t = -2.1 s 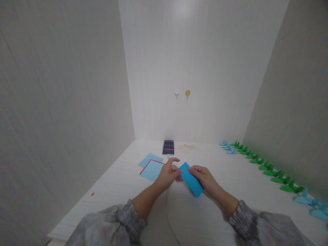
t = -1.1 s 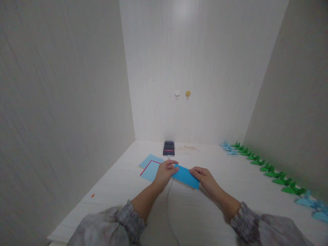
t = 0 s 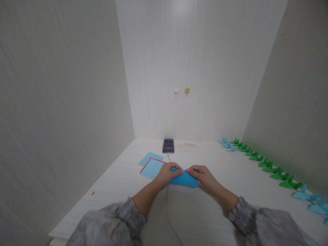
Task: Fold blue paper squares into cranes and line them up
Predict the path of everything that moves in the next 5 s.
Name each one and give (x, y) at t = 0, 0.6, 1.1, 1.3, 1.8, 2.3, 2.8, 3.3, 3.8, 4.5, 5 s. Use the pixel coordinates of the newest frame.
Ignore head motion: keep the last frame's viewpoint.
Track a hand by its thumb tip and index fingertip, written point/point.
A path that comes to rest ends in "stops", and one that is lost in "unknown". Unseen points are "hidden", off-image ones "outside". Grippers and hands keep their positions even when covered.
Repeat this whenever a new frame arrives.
bright blue origami paper: (184, 179) (184, 178) (183, 177) (183, 176) (184, 179) (185, 183) (181, 177) (183, 180) (188, 176) (188, 171) (186, 169)
left hand: (184, 172)/(182, 172) (183, 171)/(181, 171) (182, 170)/(180, 170) (182, 169)/(180, 170) (183, 172)/(182, 172) (184, 176)/(184, 176) (181, 172)/(180, 172) (183, 172)/(183, 173) (180, 171)/(179, 172) (184, 165)/(184, 165) (183, 162)/(182, 163)
right hand: (187, 170)/(189, 176) (188, 169)/(191, 177) (191, 165)/(192, 176) (188, 170)/(188, 172) (189, 168)/(191, 177) (188, 175)/(186, 178) (190, 170)/(190, 173) (186, 171)/(185, 173) (190, 167)/(191, 169) (192, 161)/(189, 162) (189, 164)/(185, 161)

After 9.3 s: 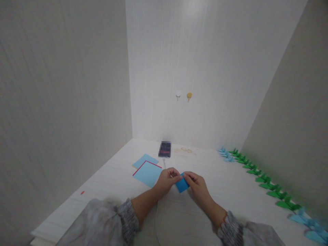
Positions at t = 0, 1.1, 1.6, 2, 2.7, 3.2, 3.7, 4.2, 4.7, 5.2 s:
bright blue origami paper: (182, 183) (179, 176) (181, 185) (180, 184) (182, 181) (184, 183) (177, 185) (180, 183) stops
left hand: (182, 176)/(179, 177) (177, 170)/(174, 172) (182, 175)/(180, 176) (180, 174)/(179, 175) (179, 171)/(180, 174) (181, 173)/(184, 174) (176, 175)/(179, 176) (177, 175)/(179, 176) (178, 174)/(179, 179) (178, 174)/(174, 180)
right hand: (185, 175)/(181, 176) (187, 173)/(186, 178) (183, 176)/(182, 182) (185, 176)/(184, 182) (186, 174)/(186, 181) (186, 176)/(187, 181) (185, 175)/(183, 180) (184, 178)/(181, 178) (184, 178)/(183, 175) (187, 181)/(182, 177)

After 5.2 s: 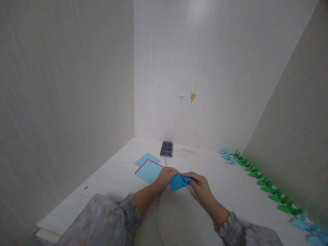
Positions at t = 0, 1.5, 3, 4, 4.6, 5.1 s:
left hand: (178, 173)/(174, 179) (183, 177)/(181, 178) (181, 172)/(180, 173) (181, 174)/(180, 175) (179, 169)/(178, 172) (180, 169)/(180, 172)
right hand: (187, 180)/(182, 176) (184, 176)/(183, 180) (194, 168)/(190, 173) (189, 173)/(188, 176) (188, 172)/(186, 173) unknown

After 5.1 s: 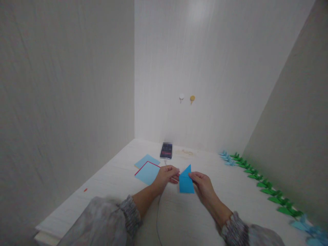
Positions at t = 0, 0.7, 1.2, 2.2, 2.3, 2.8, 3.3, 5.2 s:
bright blue origami paper: (186, 181) (180, 174) (181, 174) (181, 172) (181, 172) (182, 173) (185, 179) (180, 183)
left hand: (179, 171)/(180, 174) (177, 169)/(176, 169) (179, 172)/(174, 164) (181, 175)/(176, 160) (181, 175)/(179, 165) (180, 175)/(181, 170) (183, 177)/(184, 178) unknown

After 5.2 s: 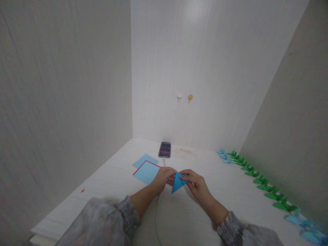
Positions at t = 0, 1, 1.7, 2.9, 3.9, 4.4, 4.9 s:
right hand: (185, 180)/(178, 179) (182, 178)/(180, 183) (182, 178)/(181, 181) (187, 174)/(185, 176) (182, 177)/(181, 181) (186, 177)/(186, 181) (190, 172)/(189, 175)

